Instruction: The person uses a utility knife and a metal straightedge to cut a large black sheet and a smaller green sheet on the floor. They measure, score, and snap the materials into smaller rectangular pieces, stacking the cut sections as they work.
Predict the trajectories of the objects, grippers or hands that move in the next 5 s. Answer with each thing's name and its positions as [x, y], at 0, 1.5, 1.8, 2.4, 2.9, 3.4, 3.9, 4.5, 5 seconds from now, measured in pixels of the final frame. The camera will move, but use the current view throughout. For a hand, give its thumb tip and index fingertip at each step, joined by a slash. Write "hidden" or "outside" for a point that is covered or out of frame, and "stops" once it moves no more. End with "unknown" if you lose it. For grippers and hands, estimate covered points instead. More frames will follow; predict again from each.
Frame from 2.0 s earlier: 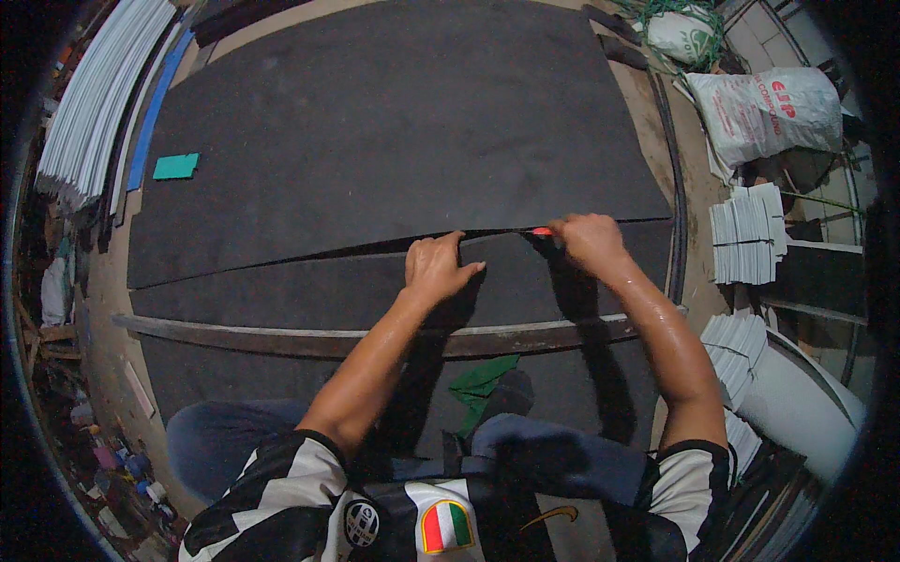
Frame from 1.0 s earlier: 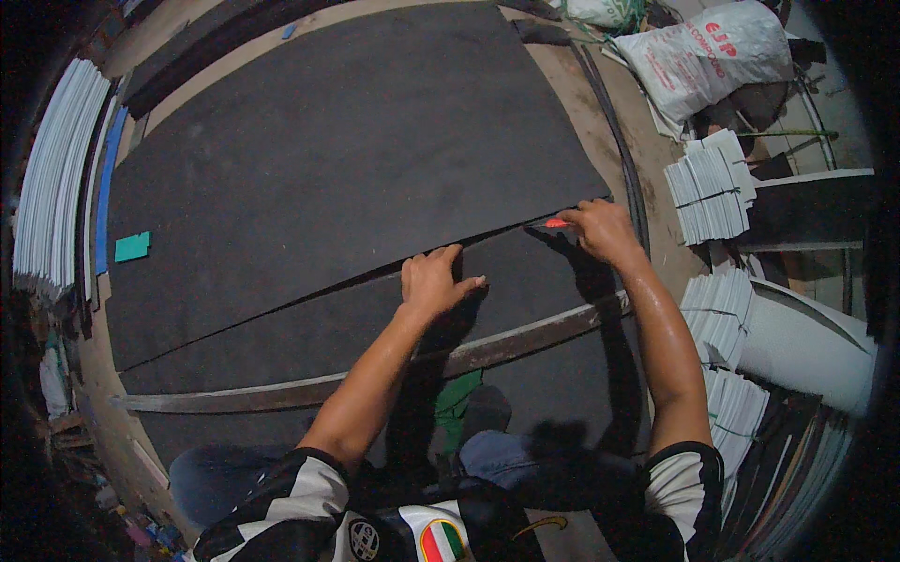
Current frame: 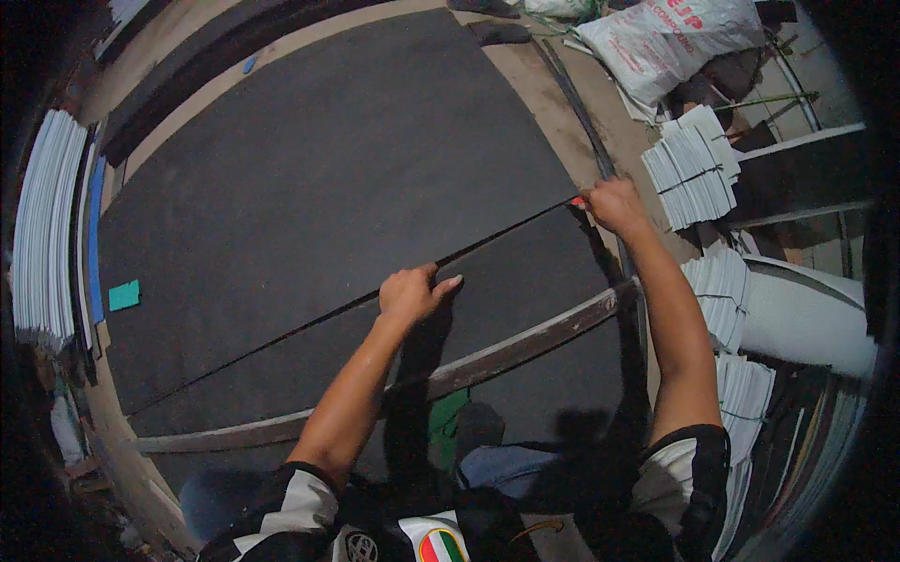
red utility knife: [578, 202] [381, 261] [382, 262] [391, 337] [397, 352] stops
long black foam strip: [359, 239] [288, 265] [277, 261] [270, 243] [286, 268] [233, 411] [42, 299] [119, 46] outside
left hand: [461, 282]/[431, 277] [396, 302]/[369, 285] [318, 301]/[292, 278] [246, 271]/[247, 268] [243, 292]/[247, 286] [161, 461]/[168, 428] unknown
right hand: [596, 201]/[591, 197] [398, 262]/[379, 225] [407, 244]/[390, 230] [418, 331]/[408, 312] [351, 241]/[326, 227] [350, 348]/[326, 299] unknown

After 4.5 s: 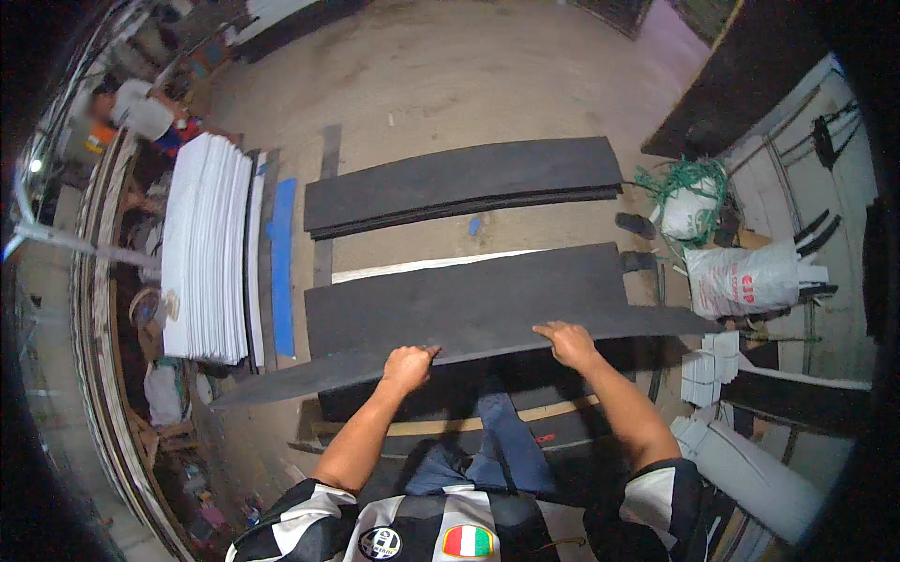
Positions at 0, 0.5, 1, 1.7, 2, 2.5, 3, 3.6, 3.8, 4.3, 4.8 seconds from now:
long black foam strip: [485, 337] [478, 233] [459, 179] [454, 163] [447, 158] [467, 199] [471, 190] [580, 291] stops
left hand: [422, 368]/[435, 346] [402, 260]/[424, 238] [388, 209]/[408, 181] [399, 181]/[421, 161] [404, 177]/[424, 160] [415, 219]/[430, 208] [403, 217]/[422, 208] [407, 222]/[426, 207] [426, 234]/[439, 217] [504, 290]/[523, 282] [503, 353]/[517, 354]
right hand: [556, 340]/[536, 326] [538, 241]/[520, 228] [516, 188]/[505, 170] [511, 159]/[497, 143] [510, 156]/[494, 143] [505, 209]/[487, 198] [492, 200]/[478, 189] [488, 214]/[482, 192] [495, 220]/[504, 203] [517, 291]/[541, 288] [512, 362]/[527, 374]

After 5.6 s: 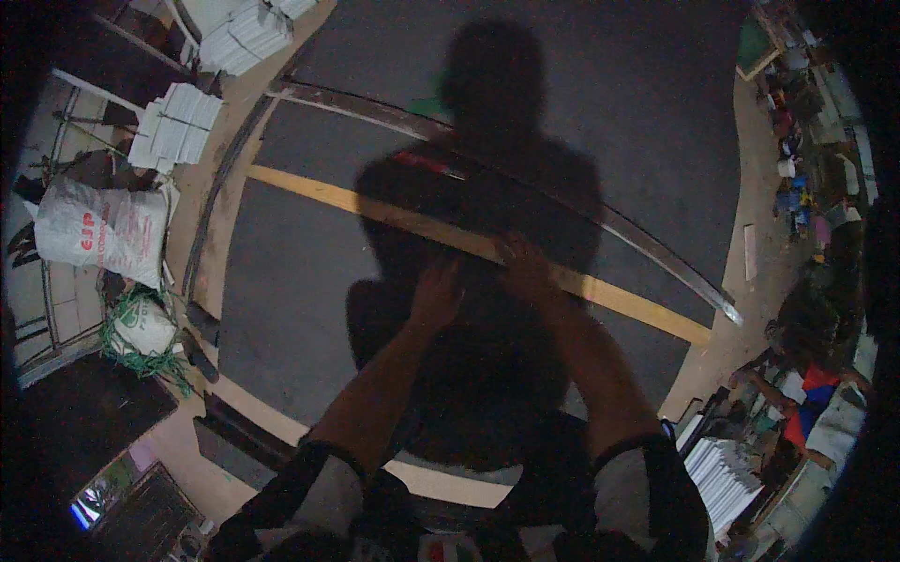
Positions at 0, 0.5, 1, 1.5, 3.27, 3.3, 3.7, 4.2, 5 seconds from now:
long metal straightedge: [534, 180] [537, 167] [559, 154] [549, 163] stops
large black foam sheet: [562, 91] [562, 91] [562, 91] [569, 107] [549, 166] [550, 166] [549, 159] [585, 175] [536, 136]
left hand: [466, 288]/[454, 259] [492, 232]/[482, 200] [493, 237]/[484, 204] [473, 215]/[480, 187] [428, 232]/[447, 210] [428, 232]/[447, 210] [434, 241]/[448, 220] [441, 273]/[467, 238] [467, 267]/[484, 253]
right hand: [500, 272]/[496, 238] [564, 194]/[572, 170] [576, 171]/[583, 150] [557, 235]/[558, 214] [613, 305]/[616, 273] [614, 305]/[617, 274] [609, 312]/[612, 288] [588, 253]/[615, 239] [590, 244]/[602, 225]

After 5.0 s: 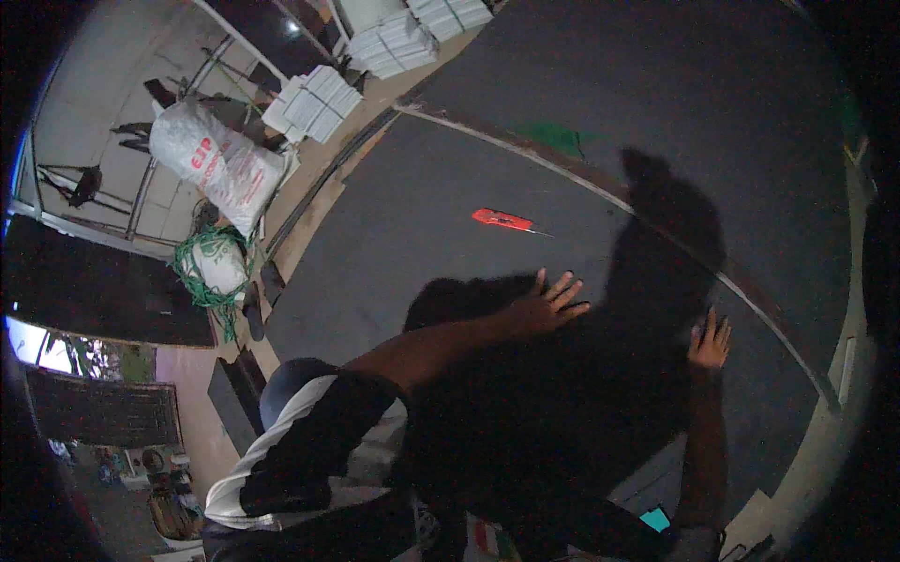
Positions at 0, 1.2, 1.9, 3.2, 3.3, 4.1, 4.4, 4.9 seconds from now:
long metal straightedge: [654, 215] [654, 215] [654, 215] [665, 227] [666, 228] [649, 197] stops
large black foam sheet: [654, 183] [648, 205] [635, 188] [678, 207] [678, 207] [640, 178] [629, 169] [630, 164]
left hand: [554, 317]/[577, 305] [532, 327]/[556, 316] [538, 343]/[566, 329] [536, 366]/[575, 357] [533, 362]/[569, 357] [552, 360]/[585, 349] [561, 368]/[594, 355] [568, 377]/[598, 359]
right hand: [691, 330]/[708, 308] [652, 403]/[665, 384] [658, 427]/[678, 399] [696, 256]/[701, 227] [686, 268]/[698, 241] [613, 410]/[631, 372] [624, 415]/[641, 378] [627, 423]/[644, 388]

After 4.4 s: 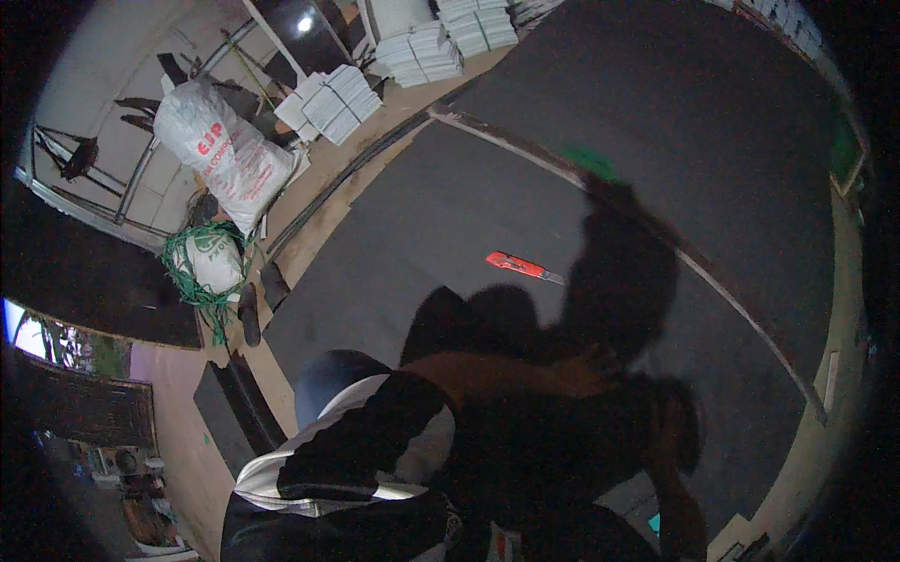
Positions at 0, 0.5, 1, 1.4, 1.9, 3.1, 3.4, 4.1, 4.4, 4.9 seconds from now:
teal rectangular template: [655, 524] [655, 524] [655, 524] [655, 524] [655, 524] [755, 408] [694, 325] [528, 185] [475, 202] [442, 195]
large black foam sheet: [661, 211] [662, 206] [674, 211] [618, 135] stops
left hand: [585, 391]/[617, 381] [591, 400]/[620, 384] [590, 403]/[620, 386] [585, 406]/[619, 384] [623, 447]/[660, 431] [743, 450]/[782, 408] [728, 330]/[734, 311] [497, 134]/[512, 144] [427, 151]/[436, 159] [400, 181]/[418, 196]
right hand: [637, 437]/[656, 404] [639, 444]/[657, 412] [640, 442]/[654, 413] [629, 440]/[640, 410] [646, 451]/[677, 437] [793, 439]/[790, 437] [757, 311]/[780, 300] [518, 135]/[559, 105] [450, 154]/[482, 131] [434, 162]/[461, 143]

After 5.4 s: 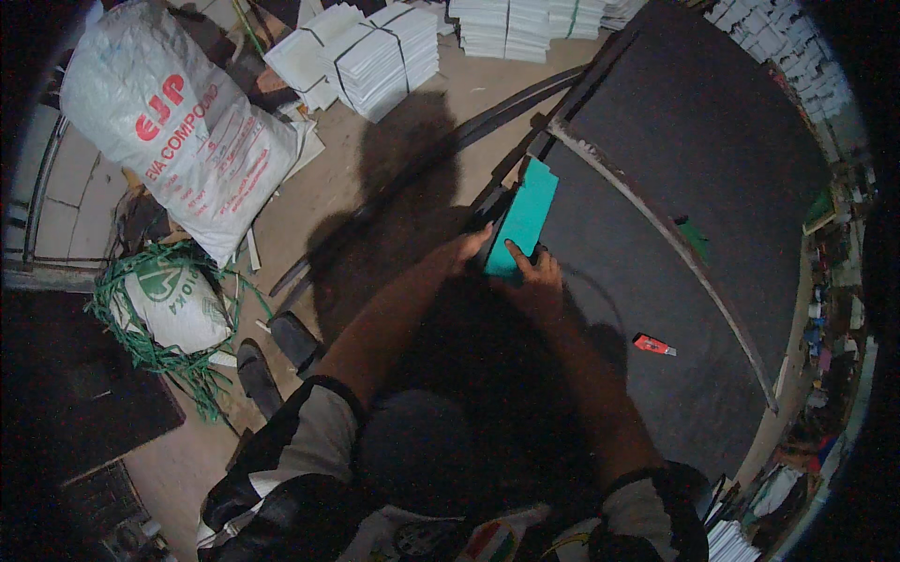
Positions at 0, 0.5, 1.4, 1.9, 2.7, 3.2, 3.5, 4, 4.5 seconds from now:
red utility knife: [652, 344] [652, 344] [652, 344] [652, 344] [652, 344] [661, 317] [650, 303] [563, 174] [549, 174]
teal rectangular template: [523, 218] [518, 221] [504, 215] [500, 225] [494, 235] [482, 217] [492, 224] [505, 223] [504, 223]
left hand: [498, 222]/[511, 237] [496, 221]/[495, 233] [499, 229]/[495, 239] [488, 236]/[487, 245] [514, 185]/[485, 185] [507, 173]/[474, 181] [513, 181]/[478, 194] [519, 194]/[502, 179] [517, 188]/[504, 169]
right hand: [497, 281]/[512, 242] [480, 273]/[498, 241] [477, 275]/[498, 242] [498, 196]/[529, 164] [508, 204]/[528, 181] [651, 309]/[663, 329] [639, 300]/[644, 310] [559, 190]/[560, 175] [556, 191]/[545, 174]

